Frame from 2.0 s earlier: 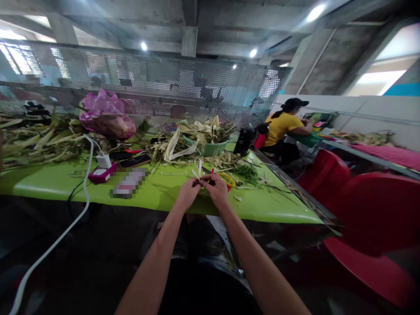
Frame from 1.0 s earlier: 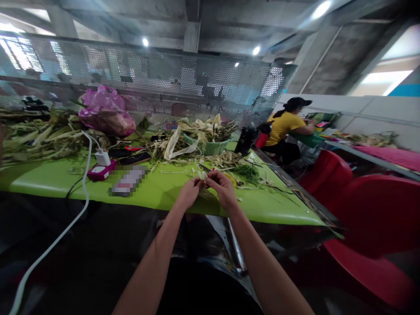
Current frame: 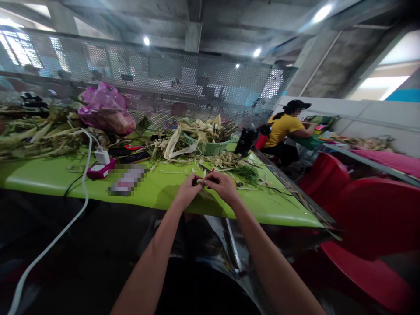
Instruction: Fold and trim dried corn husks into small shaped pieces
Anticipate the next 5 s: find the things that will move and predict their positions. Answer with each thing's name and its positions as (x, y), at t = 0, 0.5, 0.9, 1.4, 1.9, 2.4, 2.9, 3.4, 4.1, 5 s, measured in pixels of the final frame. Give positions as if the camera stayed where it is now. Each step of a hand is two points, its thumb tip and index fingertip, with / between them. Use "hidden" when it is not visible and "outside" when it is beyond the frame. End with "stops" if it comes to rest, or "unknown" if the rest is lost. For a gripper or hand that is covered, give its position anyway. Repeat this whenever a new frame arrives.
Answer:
right hand: (204, 181)/(204, 181) (206, 181)/(204, 182) (207, 180)/(205, 181) (205, 179)/(203, 174) (201, 181)/(205, 177) (206, 180)/(204, 178) (205, 180)/(204, 179) (206, 181)/(205, 179) (204, 182)/(205, 178) (214, 177)/(215, 178)

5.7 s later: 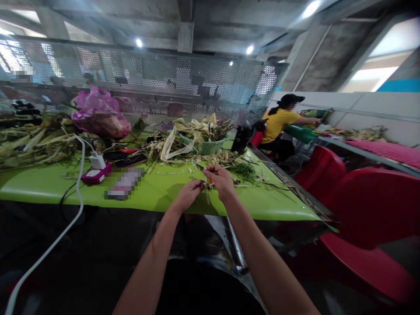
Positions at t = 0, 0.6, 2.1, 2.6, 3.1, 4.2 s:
folded corn husk strips: (206, 185) (199, 180) (200, 180) (198, 176) (195, 180) (194, 176)
left hand: (205, 185)/(209, 188) (198, 178)/(199, 181) (207, 186)/(208, 183) (200, 178)/(199, 179) (197, 178)/(195, 181) (193, 174)/(194, 174)
right hand: (203, 171)/(204, 171) (201, 181)/(203, 185) (200, 177)/(202, 177) (202, 173)/(201, 173) (201, 179)/(203, 182) (197, 182)/(197, 185)

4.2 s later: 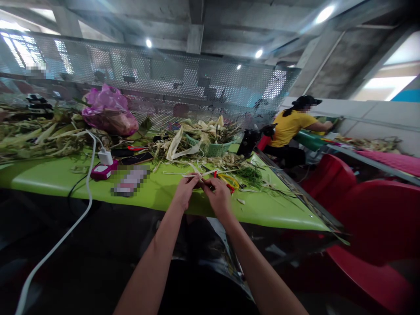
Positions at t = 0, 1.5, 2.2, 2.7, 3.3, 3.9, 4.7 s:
folded corn husk strips: (200, 178) (208, 182) (205, 180) (202, 180) (202, 180) (204, 180) (200, 179)
left hand: (200, 175)/(201, 175) (211, 187)/(207, 184) (206, 181)/(204, 180) (203, 179)/(201, 179) (203, 178)/(201, 177) (205, 183)/(204, 177) (203, 178)/(201, 174)
right hand: (203, 183)/(203, 186) (211, 179)/(213, 181) (212, 179)/(212, 184) (205, 184)/(207, 187) (203, 185)/(201, 184) (207, 184)/(205, 184) (206, 186)/(205, 187)

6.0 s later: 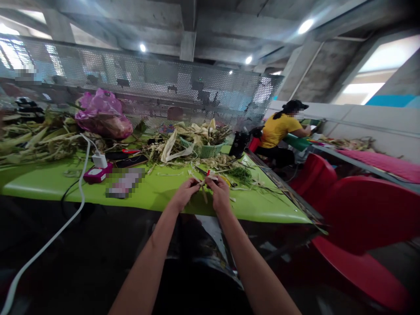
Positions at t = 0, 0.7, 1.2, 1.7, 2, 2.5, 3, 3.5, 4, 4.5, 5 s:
left hand: (202, 186)/(203, 184) (202, 185)/(203, 184) (202, 186)/(205, 187) (205, 186)/(204, 185) (195, 177)/(198, 177) (201, 182)/(199, 180) (196, 183)/(195, 177) (205, 184)/(206, 185) (203, 181)/(206, 183) (203, 182)/(204, 182) (202, 183)/(201, 185)

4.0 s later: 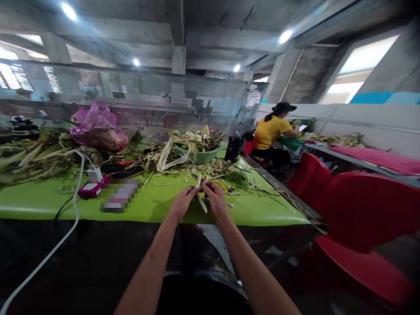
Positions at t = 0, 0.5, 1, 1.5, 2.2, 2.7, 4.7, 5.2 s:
right hand: (203, 185)/(202, 186) (201, 189)/(201, 187) (203, 185)/(201, 187) (205, 184)/(205, 186) (209, 183)/(209, 185) stops

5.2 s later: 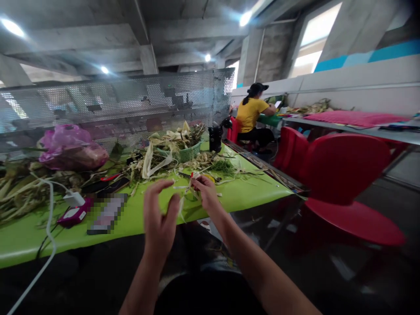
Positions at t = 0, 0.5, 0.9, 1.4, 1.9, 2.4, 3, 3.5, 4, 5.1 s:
folded corn husk strips: (188, 188) (186, 186) (176, 187) (176, 186) (174, 188) (177, 190) (180, 191) (177, 189) (177, 191) (174, 188)
right hand: (193, 180)/(193, 182) (191, 181)/(193, 180) (179, 194)/(179, 192) (183, 188)/(184, 187) (187, 190)/(181, 191) (182, 188)/(183, 188) (184, 187)/(185, 186) (181, 188)/(183, 191) (181, 188)/(182, 188) unknown

